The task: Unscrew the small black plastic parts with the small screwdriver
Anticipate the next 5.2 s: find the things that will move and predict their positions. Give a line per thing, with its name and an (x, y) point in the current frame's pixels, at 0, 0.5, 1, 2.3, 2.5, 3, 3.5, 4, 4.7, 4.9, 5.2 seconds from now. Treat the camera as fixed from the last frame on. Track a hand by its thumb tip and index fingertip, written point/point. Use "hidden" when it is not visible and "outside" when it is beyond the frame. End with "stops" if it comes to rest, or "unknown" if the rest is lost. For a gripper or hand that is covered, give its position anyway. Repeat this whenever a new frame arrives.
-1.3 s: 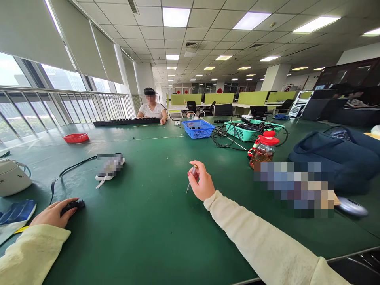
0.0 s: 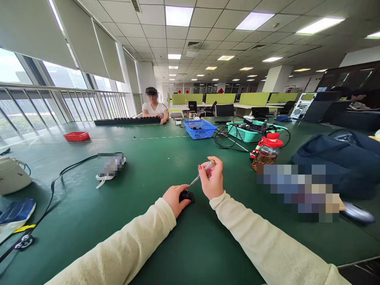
small clear-handled screwdriver: (202, 173) (199, 177) (201, 174) (198, 173) (198, 172) (198, 172) (199, 173) (200, 173) (200, 174) (198, 174) (192, 177)
right hand: (200, 167)/(207, 160) (195, 172)/(199, 166) (200, 168)/(204, 162) (198, 168)/(200, 157) (197, 169)/(199, 156) (197, 167)/(203, 154) (201, 165)/(204, 155) (200, 166)/(204, 155) (200, 168)/(205, 157) (198, 172)/(202, 158) (194, 178)/(194, 164)

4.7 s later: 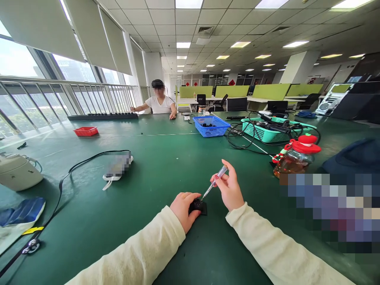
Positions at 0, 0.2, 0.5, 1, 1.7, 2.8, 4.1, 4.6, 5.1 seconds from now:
small clear-handled screwdriver: (214, 182) (213, 184) (208, 188) (211, 185) (209, 190) (224, 177) (216, 186) stops
right hand: (215, 175)/(220, 161) (214, 181)/(218, 165) (209, 189)/(210, 173) (213, 174)/(220, 167) (209, 191)/(212, 183) (228, 164)/(240, 154) (221, 176)/(221, 169) stops

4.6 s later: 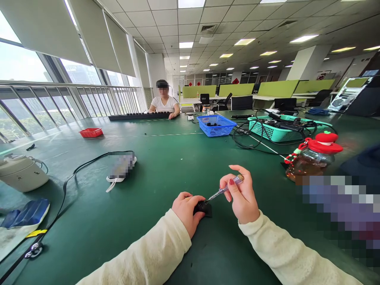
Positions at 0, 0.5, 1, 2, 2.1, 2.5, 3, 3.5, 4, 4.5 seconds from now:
right hand: (231, 179)/(230, 170) (232, 180)/(231, 170) (235, 180)/(234, 171) (232, 182)/(231, 172) (232, 182)/(231, 172) (231, 181)/(229, 171) (225, 171)/(227, 171) (225, 180)/(224, 176) (227, 185)/(227, 180) (229, 180)/(228, 176)

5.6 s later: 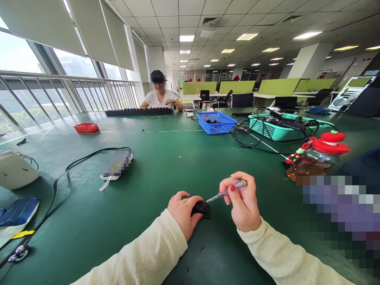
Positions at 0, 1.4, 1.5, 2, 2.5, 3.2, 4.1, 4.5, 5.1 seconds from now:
small clear-handled screwdriver: (226, 192) (223, 190) (221, 189) (219, 186) (224, 191) (223, 187) stops
right hand: (233, 185)/(232, 180) (228, 180)/(227, 177) (226, 179)/(225, 175) (224, 171)/(227, 171) (230, 180)/(229, 175) (225, 174)/(226, 172) (224, 170)/(228, 170) (228, 173)/(229, 170) (225, 175)/(225, 161)

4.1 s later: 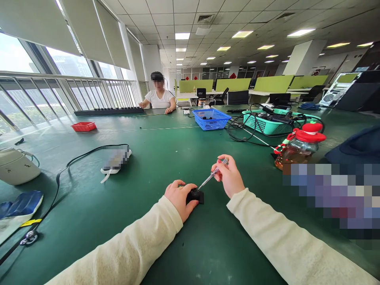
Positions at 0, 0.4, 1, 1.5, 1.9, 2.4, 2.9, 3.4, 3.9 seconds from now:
small clear-handled screwdriver: (213, 174) (214, 173) (212, 172) (211, 171) (210, 172) (211, 173) (209, 175) (208, 178) (205, 183)
right hand: (215, 159)/(220, 159) (218, 161)/(220, 159) (215, 162)/(216, 151) (215, 161)/(215, 150) (213, 160)/(217, 154) (214, 161)/(218, 159) (211, 164)/(218, 162) (210, 166)/(215, 163) (206, 169)/(209, 165)

